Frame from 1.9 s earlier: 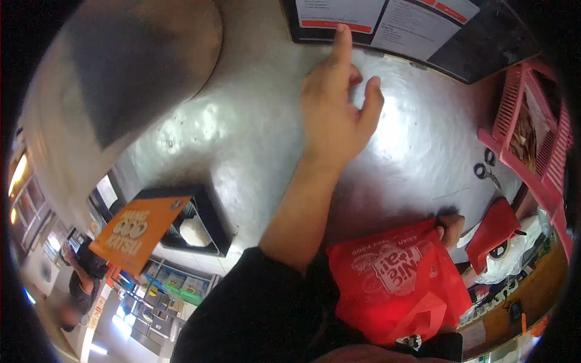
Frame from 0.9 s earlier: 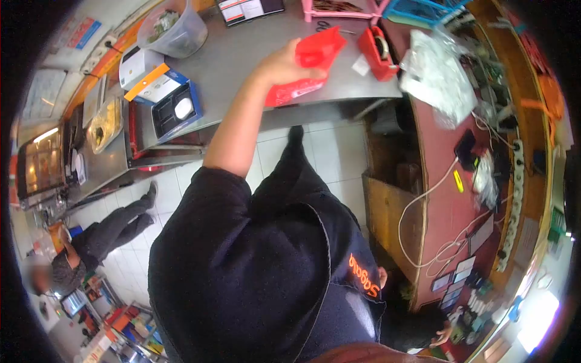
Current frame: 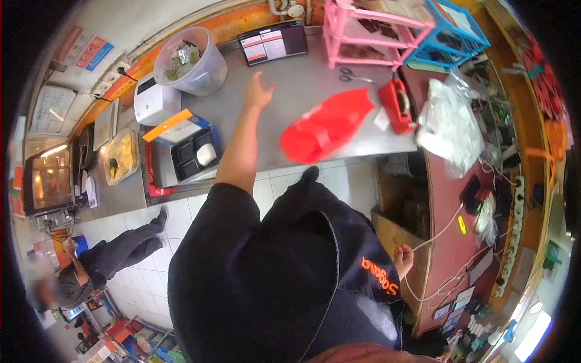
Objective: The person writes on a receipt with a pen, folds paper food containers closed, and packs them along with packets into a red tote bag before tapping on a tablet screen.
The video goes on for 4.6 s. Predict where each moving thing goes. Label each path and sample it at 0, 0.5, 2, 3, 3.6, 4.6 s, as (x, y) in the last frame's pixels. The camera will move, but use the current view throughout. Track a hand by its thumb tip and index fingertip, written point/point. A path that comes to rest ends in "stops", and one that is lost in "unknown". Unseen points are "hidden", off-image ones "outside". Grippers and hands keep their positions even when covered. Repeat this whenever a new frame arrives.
left hand: (273, 81)/(261, 70) (268, 76)/(258, 58) (270, 76)/(255, 58) (336, 103)/(314, 101) (352, 140)/(336, 132) (351, 117)/(328, 111)
right hand: (401, 246)/(403, 245) (388, 214)/(389, 213) (378, 219)/(379, 217) (377, 284)/(379, 282) (415, 290)/(417, 288) (437, 296)/(432, 306)

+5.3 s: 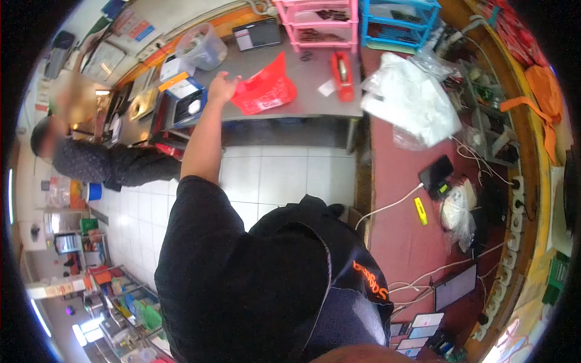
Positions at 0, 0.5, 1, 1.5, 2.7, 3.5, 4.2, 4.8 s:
red tote bag: (265, 89) (265, 89) (266, 86) (274, 82) (250, 81) (379, 264) (426, 277) (427, 261)
left hand: (238, 76)/(224, 71) (228, 83)/(223, 82) (239, 95)/(243, 88) (247, 80)/(242, 70) (246, 37)/(250, 23) (440, 303)/(438, 308) (452, 342)/(456, 342) (504, 307)/(530, 287)
right hand: (400, 290)/(407, 297) (393, 281)/(401, 284) (246, 67)/(250, 55) (258, 50)/(258, 42) (238, 42)/(241, 32) (344, 316)/(386, 337) (426, 293)/(440, 296) (435, 291)/(447, 290)

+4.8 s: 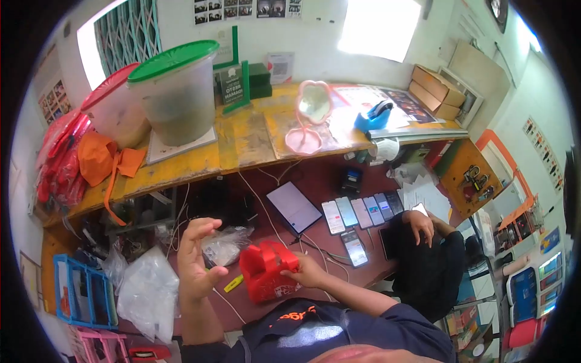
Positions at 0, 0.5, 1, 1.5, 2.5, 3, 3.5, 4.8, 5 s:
left hand: (233, 272)/(214, 220) (250, 257)/(232, 243) (456, 278)/(464, 209) (473, 209)/(466, 225) unknown
right hand: (283, 272)/(279, 258) (308, 280)/(296, 251) (334, 263)/(330, 235) (338, 263)/(335, 242) unknown

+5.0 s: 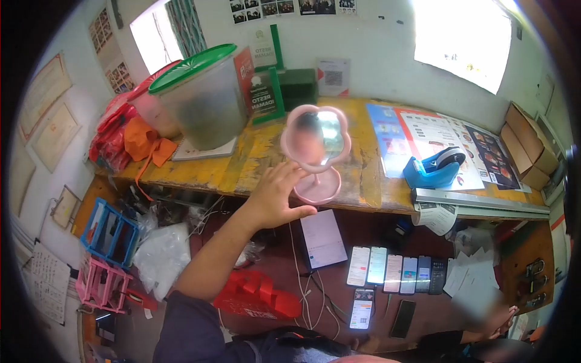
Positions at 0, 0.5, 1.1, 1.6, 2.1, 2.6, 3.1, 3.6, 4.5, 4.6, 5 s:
red tote bag: (256, 297) (256, 297) (256, 297) (256, 297) (256, 297) (251, 301) (240, 302) (245, 303) (248, 301) (254, 302) (256, 305)
pink flower-shaped stand mirror: (316, 150) (317, 110) (314, 88) stops
left hand: (314, 207)/(308, 171) (321, 156)/(319, 141) (311, 139)/(312, 126) (209, 267)/(207, 248) (221, 274)/(227, 260) (234, 275)/(238, 271) (197, 317)/(215, 274) (210, 299)/(204, 286) (226, 263)/(240, 242) (239, 268)/(251, 250) (212, 290)/(248, 274)

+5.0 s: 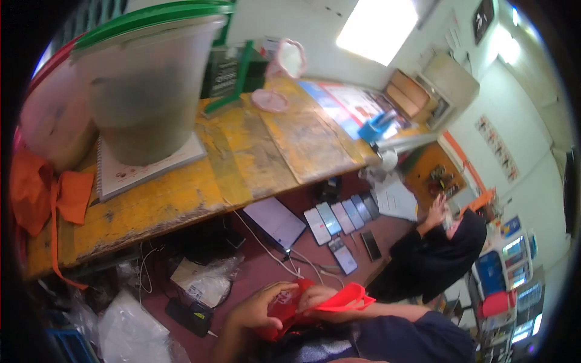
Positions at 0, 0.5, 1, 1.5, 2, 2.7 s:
red tote bag: (295, 309) (275, 304) (279, 308) (282, 289) (283, 289) (277, 288)
left hand: (286, 324)/(293, 281) (299, 314)/(300, 302) (310, 315)/(310, 310) (304, 315)/(305, 309) (312, 325)/(304, 307) outside
right hand: (308, 312)/(302, 310) (314, 323)/(316, 302) (330, 330)/(332, 300) (326, 328)/(328, 297) (326, 329)/(326, 298) (327, 300)/(334, 277)

